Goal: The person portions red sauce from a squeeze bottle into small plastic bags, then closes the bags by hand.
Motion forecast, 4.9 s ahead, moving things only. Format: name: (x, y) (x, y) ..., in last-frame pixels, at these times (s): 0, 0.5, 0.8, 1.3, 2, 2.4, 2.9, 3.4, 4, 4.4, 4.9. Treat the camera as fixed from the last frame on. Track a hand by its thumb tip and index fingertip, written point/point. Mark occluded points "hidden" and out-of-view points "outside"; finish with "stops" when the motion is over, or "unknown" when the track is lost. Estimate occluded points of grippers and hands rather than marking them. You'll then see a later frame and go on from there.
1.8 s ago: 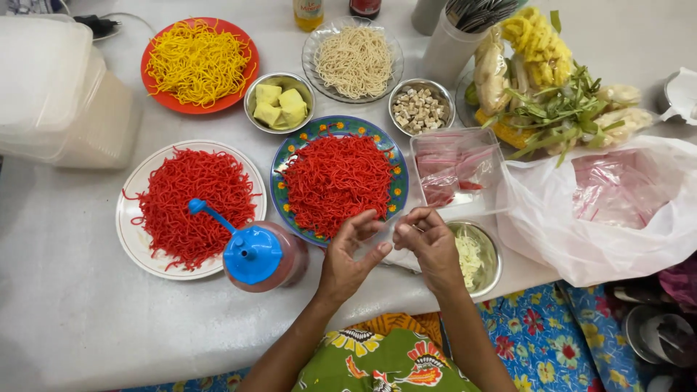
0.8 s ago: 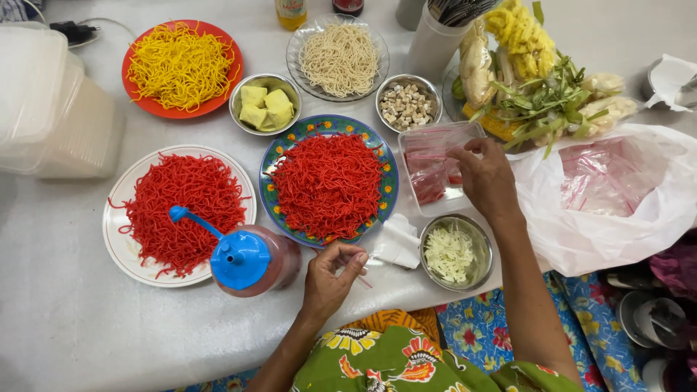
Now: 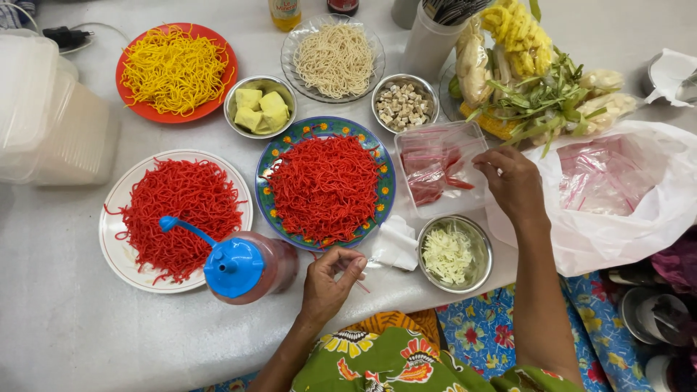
small clear zip bag: (355, 269) (356, 269) (354, 269) (356, 235) (351, 262) (354, 248) (337, 217) (357, 217) (362, 234) (361, 239) (361, 245)
left hand: (364, 262)/(364, 258) (364, 266)/(363, 264) (363, 265)/(362, 264) (350, 249)/(352, 243) (346, 242)/(346, 230) (345, 236)/(348, 235) (331, 228)/(330, 223) (334, 233)/(295, 209) (368, 253)/(364, 240) (358, 247)/(360, 244) (350, 247)/(351, 251)
right hand: (477, 165)/(474, 164) (462, 158)/(458, 155) (466, 163)/(464, 154) (437, 194)/(439, 178) (358, 253)/(360, 249) (369, 241)/(363, 244) (372, 252)/(367, 229) (377, 239)/(375, 239) (363, 248)/(366, 249) (359, 252)/(364, 253) (371, 243)/(372, 244)

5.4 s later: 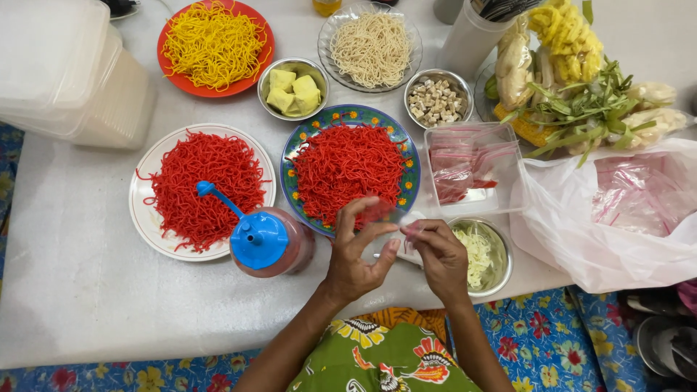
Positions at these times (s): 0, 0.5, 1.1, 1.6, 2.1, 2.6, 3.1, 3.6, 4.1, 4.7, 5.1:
red sauce squeeze bottle with blue cap: (272, 242) (272, 242) (272, 242) (272, 242) (272, 242) (272, 242) (272, 242) (275, 237) (303, 236) (300, 230) (297, 223)
small clear zip bag: (394, 223) (398, 224) (402, 229) (399, 235) (402, 239) (406, 240) (403, 241) (401, 233) (407, 242) stops
left hand: (396, 237)/(395, 229) (380, 225)/(388, 217) (404, 251)/(398, 218) (393, 239)/(392, 226) (396, 242)/(396, 233) (391, 240)/(393, 226) (348, 318)/(336, 319) (322, 266)/(249, 220) (329, 262)/(273, 215) (295, 228)/(316, 199) (285, 215)/(326, 198)
right hand: (412, 236)/(404, 233) (420, 237)/(412, 236) (420, 237)/(411, 234) (409, 243)/(401, 230) (375, 282)/(399, 205) (381, 252)/(405, 211) (383, 252)/(406, 206) (375, 251)/(402, 202) (378, 263)/(398, 211) (382, 272)/(396, 217) (381, 272)/(398, 216)

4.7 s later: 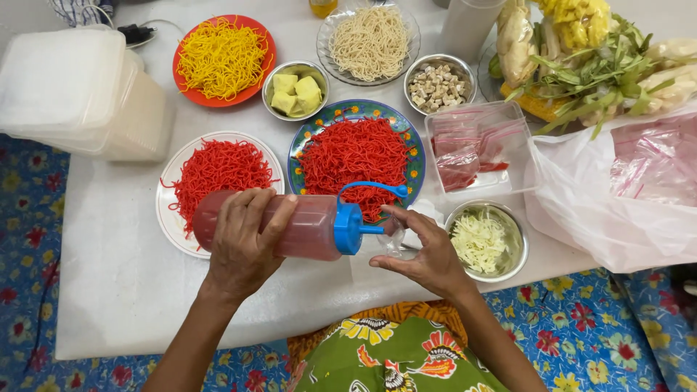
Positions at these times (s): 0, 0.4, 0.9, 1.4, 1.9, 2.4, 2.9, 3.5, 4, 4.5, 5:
red sauce squeeze bottle with blue cap: (285, 225) (276, 218) (268, 213) (265, 212) (265, 213) (264, 213) (266, 213) (266, 211) (267, 211) (274, 224) (248, 237)
small clear zip bag: (392, 235) (393, 237) (390, 241) (385, 243) (384, 244) (383, 243) (382, 244) (381, 245) (380, 246) (384, 246) (391, 237)
left hand: (286, 225)/(296, 195) (271, 212)/(303, 192) (262, 207)/(303, 191) (263, 204)/(301, 194) (266, 205)/(300, 196) (267, 204)/(299, 196) (270, 204)/(301, 195) (272, 204)/(303, 195) (273, 204)/(304, 196) (278, 216)/(302, 200) (291, 265)/(230, 222)
right hand: (372, 263)/(382, 208) (371, 264)/(383, 207) (368, 268)/(380, 211) (365, 271)/(376, 213) (363, 272)/(374, 215) (364, 272)/(374, 215) (363, 272)/(374, 215) (362, 273)/(373, 216) (362, 273)/(373, 217) (361, 273)/(374, 216) (367, 263)/(377, 209)

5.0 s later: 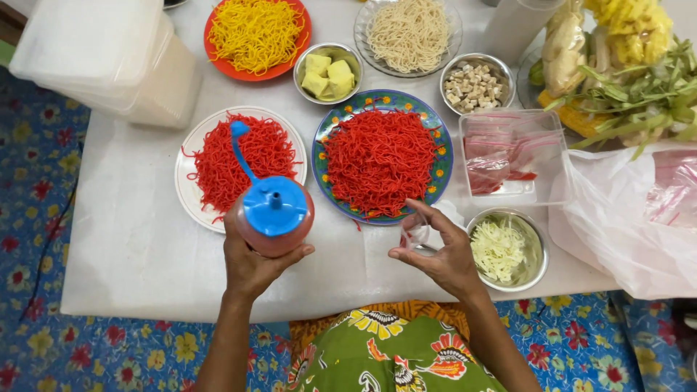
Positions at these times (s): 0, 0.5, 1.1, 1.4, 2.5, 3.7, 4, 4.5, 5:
red sauce squeeze bottle with blue cap: (272, 217) (283, 211) (290, 218) stops
left hand: (311, 250)/(255, 199) (328, 240)/(269, 193) (309, 266)/(229, 208) (297, 329)/(286, 297) (385, 213)/(391, 210) (422, 260)/(426, 225) (422, 257)/(426, 236) (407, 243)/(402, 209) (395, 222)/(399, 214)
right hand: (389, 256)/(406, 203) (389, 252)/(408, 196) (395, 253)/(412, 193) (398, 263)/(406, 197) (416, 240)/(411, 211) (421, 218)/(420, 212) (415, 222)/(415, 215) (425, 221)/(423, 216) (418, 226)/(416, 219)

